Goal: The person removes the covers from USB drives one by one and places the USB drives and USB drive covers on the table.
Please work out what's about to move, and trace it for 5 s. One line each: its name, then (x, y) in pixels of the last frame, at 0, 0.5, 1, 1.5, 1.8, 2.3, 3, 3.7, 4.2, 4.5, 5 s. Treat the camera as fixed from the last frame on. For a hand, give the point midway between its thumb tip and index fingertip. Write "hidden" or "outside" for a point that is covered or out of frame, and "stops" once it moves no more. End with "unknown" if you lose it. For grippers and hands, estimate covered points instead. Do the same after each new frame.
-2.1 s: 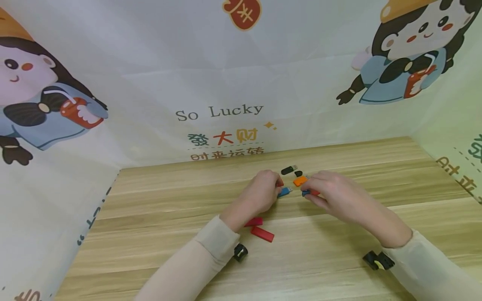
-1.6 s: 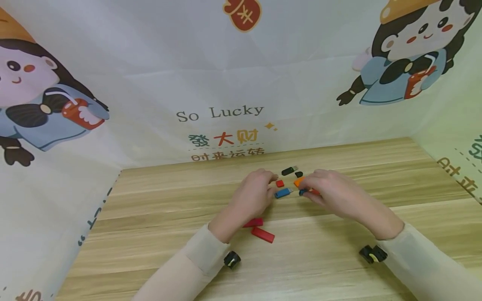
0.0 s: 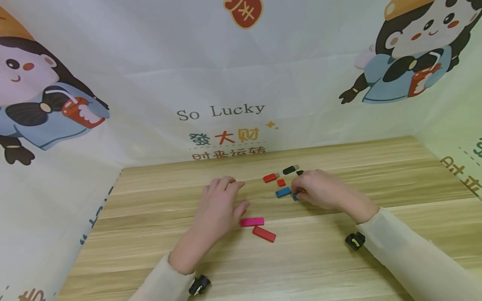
pink USB drive: hidden (239, 215) (239, 215) (239, 215) (239, 215) (239, 215) (238, 214) (238, 214) (238, 208) (241, 201) (251, 194)
left hand: (241, 190) (238, 190) (237, 190) (235, 190) (237, 192) (234, 195) (228, 214) (228, 211) (229, 207) (232, 200) (241, 192)
right hand: (286, 194) (285, 194) (285, 193) (286, 190) (289, 187) (294, 186) (301, 190) (299, 192) (295, 191) (292, 190) (283, 188)

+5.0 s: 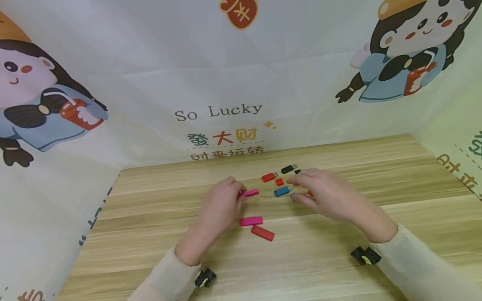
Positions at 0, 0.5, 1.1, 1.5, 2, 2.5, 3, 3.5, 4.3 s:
pink USB drive: (249, 193) (258, 190) (267, 187) (270, 185) (273, 184) stops
left hand: (239, 192) (250, 188) (258, 186) (262, 183) (265, 183) stops
right hand: (281, 187) (273, 185) (267, 185) stops

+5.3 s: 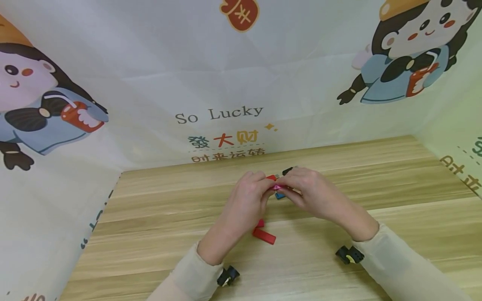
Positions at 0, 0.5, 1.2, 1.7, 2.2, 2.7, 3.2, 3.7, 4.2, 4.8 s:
pink USB drive: (275, 188) (275, 189) (276, 188) (274, 185) (273, 181) (272, 180) (274, 185) (278, 192) (288, 201) (296, 205)
pink USB drive cover: hidden hidden hidden (284, 183) (290, 178) (296, 176) (306, 179) (313, 183) (318, 188) (319, 192)
left hand: (269, 186) (269, 187) (269, 186) (268, 185) (265, 181) (264, 180) (264, 184) (271, 191) (278, 197) (284, 201)
right hand: (268, 187) (268, 187) (269, 188) (272, 186) (276, 180) (284, 177) (293, 181) (301, 186) (305, 189) (307, 193)

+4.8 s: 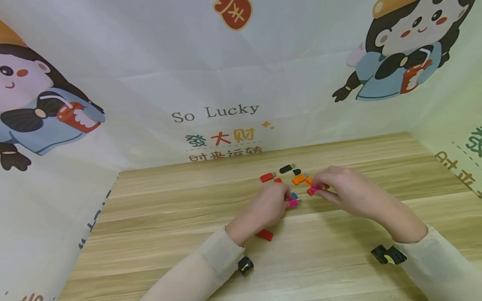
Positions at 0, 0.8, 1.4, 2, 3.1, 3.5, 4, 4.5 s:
pink USB drive cover: (315, 189) (314, 192) (311, 200) (307, 206) (305, 209) stops
left hand: (281, 199) (283, 199) (283, 197) (274, 190) (244, 191) (239, 191) stops
right hand: (303, 191) (303, 193) (301, 200) (297, 204) (295, 205) (295, 204) (294, 202) (291, 198)

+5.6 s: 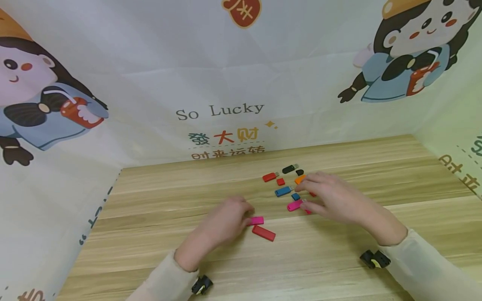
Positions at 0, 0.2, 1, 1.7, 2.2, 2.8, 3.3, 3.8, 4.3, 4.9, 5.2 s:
pink USB drive: (255, 221) (255, 221) (254, 219) (255, 196) (261, 183) (270, 177) (271, 174) stops
left hand: (247, 212) (247, 215) (244, 216) (248, 193) (254, 181) (261, 175) (263, 172) stops
right hand: (288, 196) (288, 196) (287, 196) (282, 189) (276, 181) (268, 175) (266, 173) (268, 175) stops

